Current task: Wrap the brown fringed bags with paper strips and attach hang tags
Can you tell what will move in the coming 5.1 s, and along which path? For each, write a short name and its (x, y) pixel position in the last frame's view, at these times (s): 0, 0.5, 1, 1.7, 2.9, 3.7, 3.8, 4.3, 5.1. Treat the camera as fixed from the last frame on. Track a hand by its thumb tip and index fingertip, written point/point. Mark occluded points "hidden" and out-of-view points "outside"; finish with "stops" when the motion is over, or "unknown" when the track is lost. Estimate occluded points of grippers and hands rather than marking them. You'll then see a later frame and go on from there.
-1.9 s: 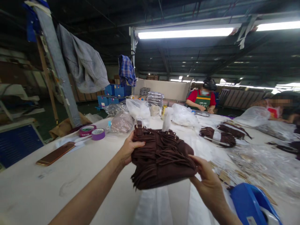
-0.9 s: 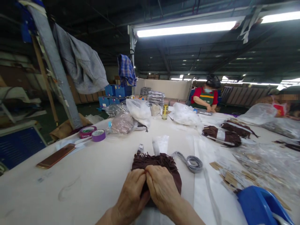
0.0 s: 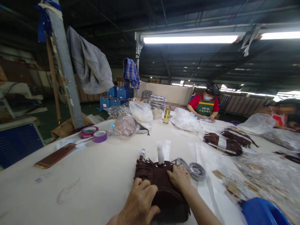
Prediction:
brown fringed bag: (162, 187) (162, 188) (159, 180) (163, 179) (162, 186) (161, 177) stops
left hand: (156, 204)/(158, 194) (158, 209)/(158, 189) (154, 174)/(150, 168) unknown
right hand: (168, 172)/(168, 173) (172, 168)/(172, 170) (178, 188)/(180, 176) (188, 181)/(189, 182) (176, 194)/(179, 193) (173, 180)/(176, 187) (174, 179)/(175, 187) (174, 183)/(178, 188) (176, 189)/(179, 187)

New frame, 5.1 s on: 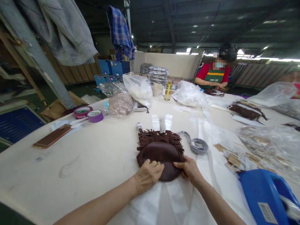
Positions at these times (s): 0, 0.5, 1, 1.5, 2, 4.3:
brown fringed bag: (160, 154) (161, 159) (162, 161) (160, 160) (161, 162) (161, 159)
left hand: (160, 176)/(166, 169) (146, 157)/(144, 155) (144, 161)/(143, 154) (141, 162)/(139, 160) (164, 156)/(165, 150) (140, 149)/(140, 150)
right hand: (175, 164)/(178, 162) (177, 168)/(178, 164) (181, 168)/(189, 170) (179, 171)/(186, 176) (179, 172)/(186, 176) (169, 185)/(162, 177)

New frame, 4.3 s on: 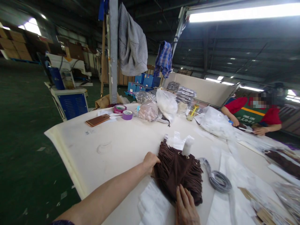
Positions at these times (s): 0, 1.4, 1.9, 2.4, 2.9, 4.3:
right hand: (181, 204)/(179, 190) (182, 207)/(176, 186) (182, 206)/(175, 187) (176, 197)/(173, 185) (200, 201)/(199, 190) (202, 206)/(192, 194)

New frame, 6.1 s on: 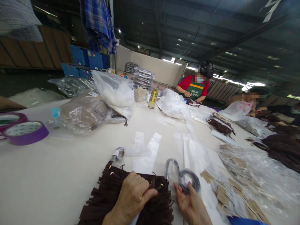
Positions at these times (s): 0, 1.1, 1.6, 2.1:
brown fringed bag: (129, 200) hidden hidden (120, 183)

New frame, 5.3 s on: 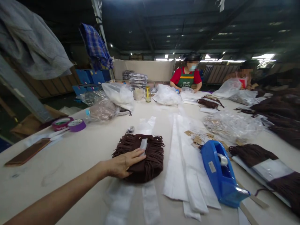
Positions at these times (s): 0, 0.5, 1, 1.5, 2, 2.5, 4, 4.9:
brown fringed bag: (141, 157) (137, 157) (138, 153) (139, 154) (140, 156) (139, 155) (137, 138) (138, 153)
folded white paper sheet: hidden hidden (129, 172) (140, 173) (140, 173) (140, 173) (136, 136) (133, 170)
long white paper strip: (150, 200) (150, 200) (150, 200) (149, 189) (153, 191) (145, 125) (148, 171) (136, 181)
left hand: (128, 171)/(145, 157) (128, 161)/(145, 157) (134, 165)/(145, 161) (133, 175)/(145, 159) (136, 190)/(145, 158) (131, 185)/(144, 156) (130, 144)/(135, 142) (133, 176)/(142, 156)

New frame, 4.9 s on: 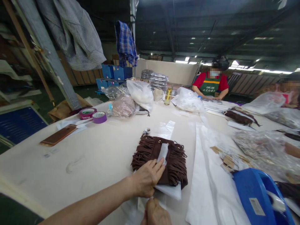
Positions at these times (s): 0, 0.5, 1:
long white paper strip: (157, 195) (148, 201) (155, 202)
left hand: (153, 188)/(165, 166) (150, 190)/(165, 169) (144, 201)/(164, 170)

